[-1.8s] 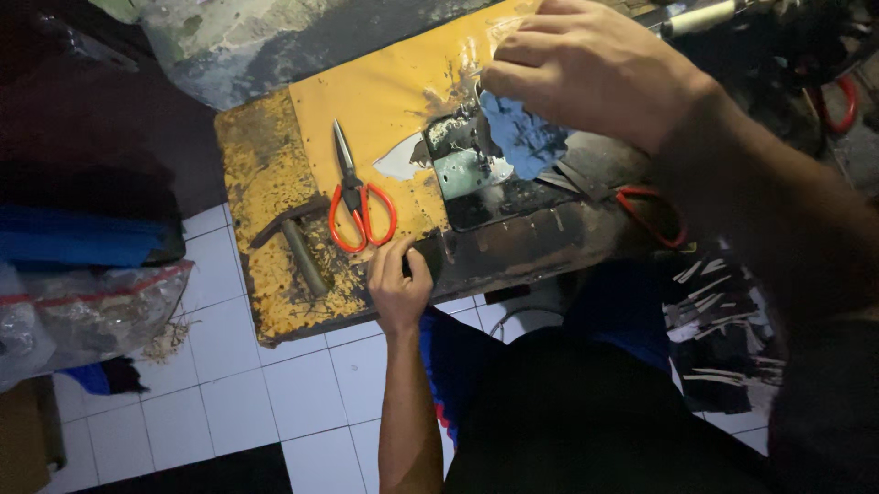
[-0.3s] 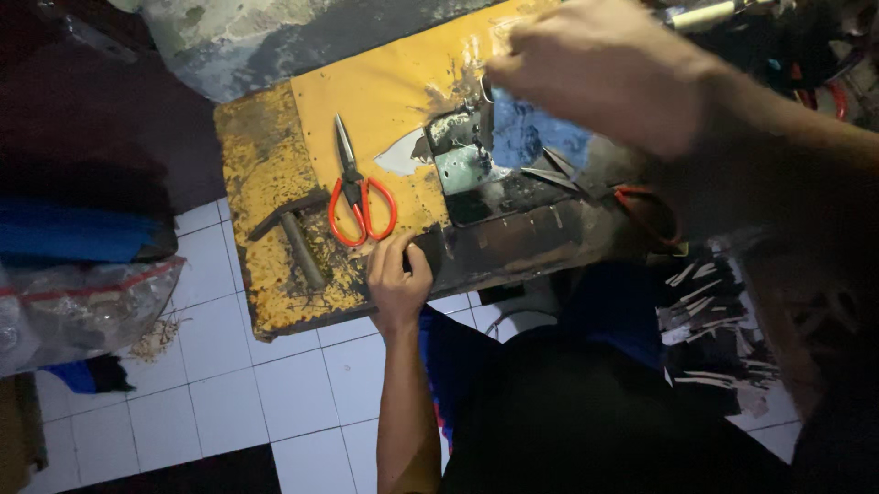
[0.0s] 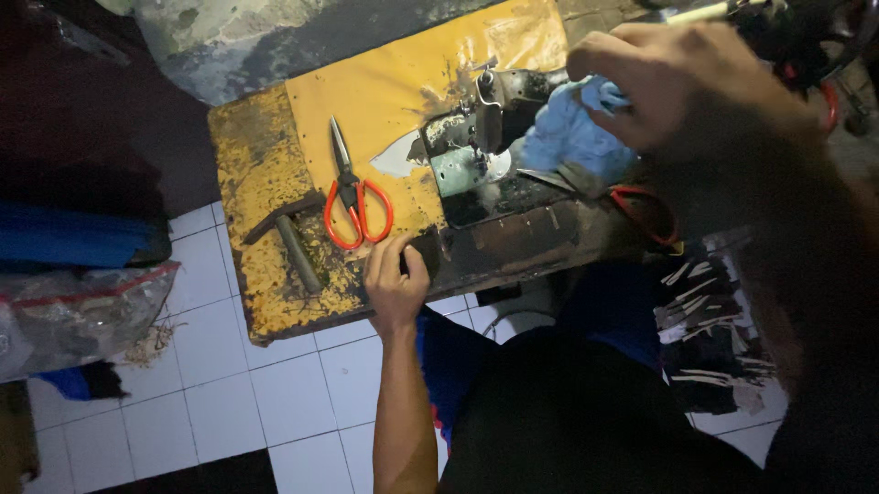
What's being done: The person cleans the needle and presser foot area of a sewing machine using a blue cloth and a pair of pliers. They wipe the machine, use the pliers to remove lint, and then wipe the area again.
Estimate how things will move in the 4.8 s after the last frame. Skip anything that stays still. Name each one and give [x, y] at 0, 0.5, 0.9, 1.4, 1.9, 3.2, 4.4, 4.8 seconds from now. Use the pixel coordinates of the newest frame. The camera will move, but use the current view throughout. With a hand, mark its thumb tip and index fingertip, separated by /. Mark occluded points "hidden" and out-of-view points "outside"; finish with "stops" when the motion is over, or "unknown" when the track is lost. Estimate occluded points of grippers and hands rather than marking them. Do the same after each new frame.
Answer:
blue cloth: [574, 133] [507, 122] [516, 116] [543, 113] [509, 108] [510, 85] [520, 92] [541, 96]
right hand: [577, 107]/[579, 71] [516, 116]/[498, 86] [542, 117]/[499, 96] [547, 126]/[530, 80] [541, 97]/[496, 78] [543, 120]/[515, 80] [545, 115]/[523, 69] [558, 119]/[536, 73]

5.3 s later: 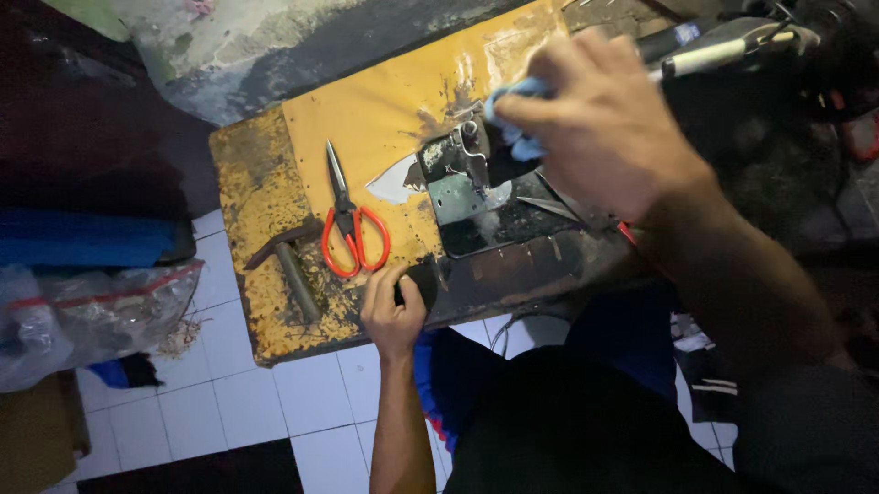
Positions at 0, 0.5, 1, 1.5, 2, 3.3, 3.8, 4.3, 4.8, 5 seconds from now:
blue cloth: [515, 121] [623, 125] [574, 158] [500, 256] [505, 252] [483, 195] [500, 208] [492, 208] [513, 229] [488, 206]
left hand: [401, 274]/[400, 264] [402, 273]/[401, 263] [402, 272]/[401, 263] [403, 271]/[404, 261] [404, 271]/[406, 260] [405, 268]/[404, 258] [406, 271]/[404, 259] [408, 269]/[406, 255] [422, 266]/[415, 265] [424, 266]/[414, 267]
right hand: [544, 112]/[499, 103] [625, 131]/[623, 93] [570, 166]/[584, 141] [513, 259]/[506, 226] [532, 216]/[567, 196] [508, 172]/[511, 175] [524, 209]/[511, 197] [497, 191]/[530, 164] [568, 211]/[540, 190] [568, 226]/[537, 195]

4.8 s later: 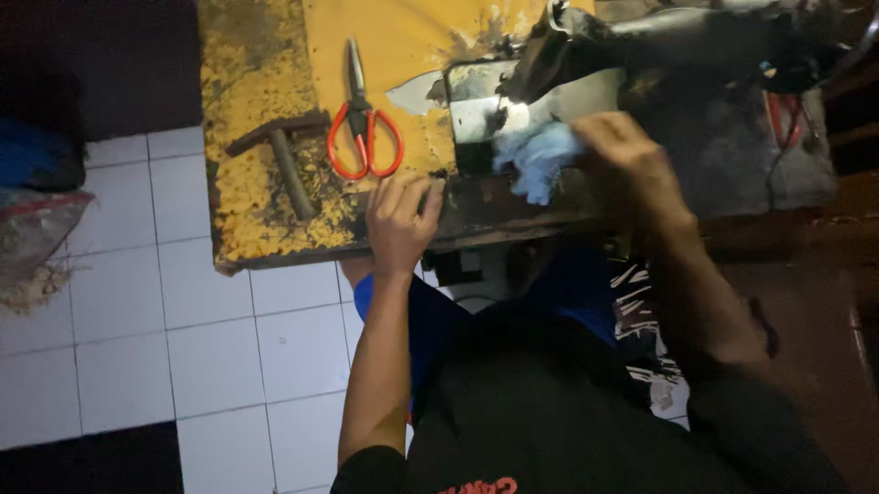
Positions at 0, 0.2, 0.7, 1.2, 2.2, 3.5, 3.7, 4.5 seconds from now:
blue cloth: [537, 159] [519, 131] [516, 130] [518, 102] [412, 123] [407, 119] [417, 115] [417, 115]
left hand: [438, 185]/[430, 183] [441, 184]/[430, 183] [517, 139]/[467, 79] [518, 99]/[506, 64] [410, 176]/[401, 115] [420, 157]/[421, 135] [442, 170]/[442, 150] [440, 182]/[442, 169]
right hand: [591, 148]/[573, 122] [590, 161]/[572, 124] [540, 144]/[571, 117] [579, 160]/[591, 147] [640, 56]/[651, 29] [775, 175]/[796, 154] [816, 194]/[844, 174] [838, 200]/[869, 183]

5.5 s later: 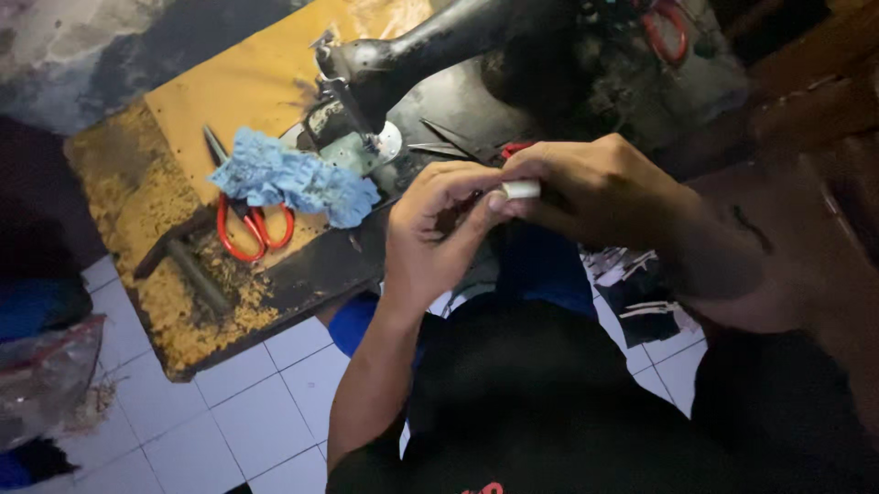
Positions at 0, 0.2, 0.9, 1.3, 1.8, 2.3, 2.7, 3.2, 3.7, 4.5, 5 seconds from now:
cream thread spool: [519, 189] [460, 173] [444, 232] [427, 205] [442, 236] [471, 280] [470, 240] [483, 266] [467, 220] [637, 133] hidden
left hand: [493, 207]/[488, 181] [445, 193]/[441, 178] [423, 225]/[420, 220] [415, 226]/[412, 219] [426, 240]/[422, 234] [447, 262]/[446, 256] [450, 243]/[446, 234] [458, 252]/[464, 246] [454, 230]/[457, 227] [440, 229]/[437, 219] [382, 223]/[367, 211]
right hand: [515, 214]/[514, 178] [505, 194]/[501, 178] [454, 217]/[445, 207] [454, 240]/[441, 226] [461, 247]/[456, 236] [471, 242]/[468, 231] [484, 247]/[484, 241] [493, 229]/[487, 219] [507, 250]/[493, 242] [639, 143]/[646, 132] outside

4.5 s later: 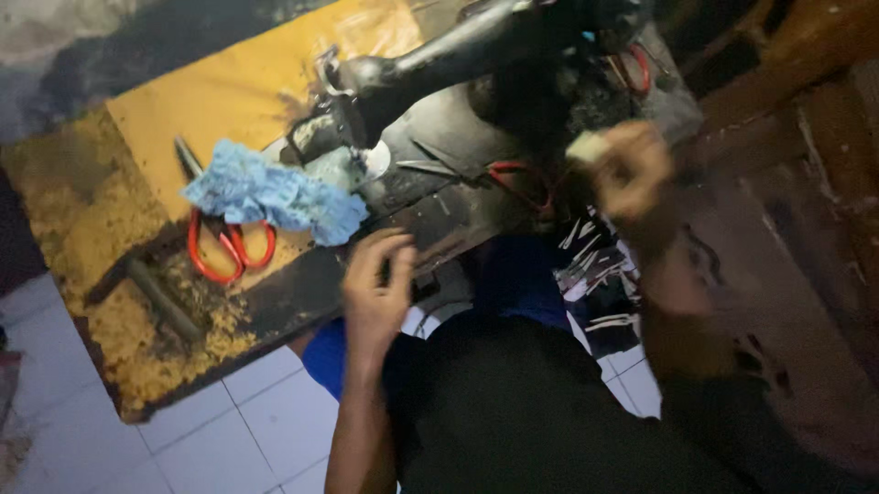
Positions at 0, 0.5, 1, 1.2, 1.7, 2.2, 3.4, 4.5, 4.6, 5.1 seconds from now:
blue cloth: [275, 193] [275, 193] [273, 203] [278, 207] [249, 238] [237, 238] [422, 214] [395, 104] [423, 99] [427, 89]
red-handled scissors: [214, 220] [214, 220] [214, 220] [214, 220] [214, 220] hidden [204, 227] [186, 216] stops
left hand: [406, 250]/[402, 239] [342, 246]/[326, 235] [335, 230]/[274, 202] [302, 216]/[270, 198] [235, 249]/[195, 240] [240, 256]/[205, 245] [263, 275]/[251, 262] [256, 266]/[248, 252] stops
right hand: [591, 158]/[596, 148] outside unknown

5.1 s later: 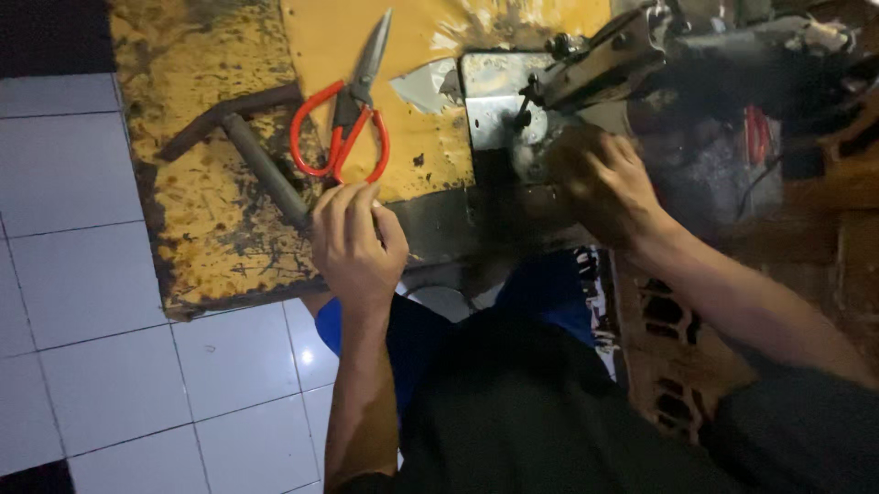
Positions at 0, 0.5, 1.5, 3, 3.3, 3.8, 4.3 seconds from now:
blue cloth: [635, 93] [654, 85] [571, 212] [641, 100] [605, 143] [483, 184] [406, 220]
red-handled scissors: [616, 208] [616, 208] [616, 208] [616, 208] [616, 208] [599, 197] [671, 199]
left hand: [368, 201]/[370, 184] [372, 209]/[375, 192] [558, 271]/[541, 226] [604, 132]/[662, 86] [578, 191]/[632, 140] [480, 186]/[480, 163] [402, 216]/[385, 203]
right hand: [564, 179]/[550, 164] [604, 148]/[602, 122] [541, 247]/[560, 233] [553, 255]/[556, 233] [564, 248]/[578, 227] [576, 205]/[580, 195] [633, 195]/[641, 178]

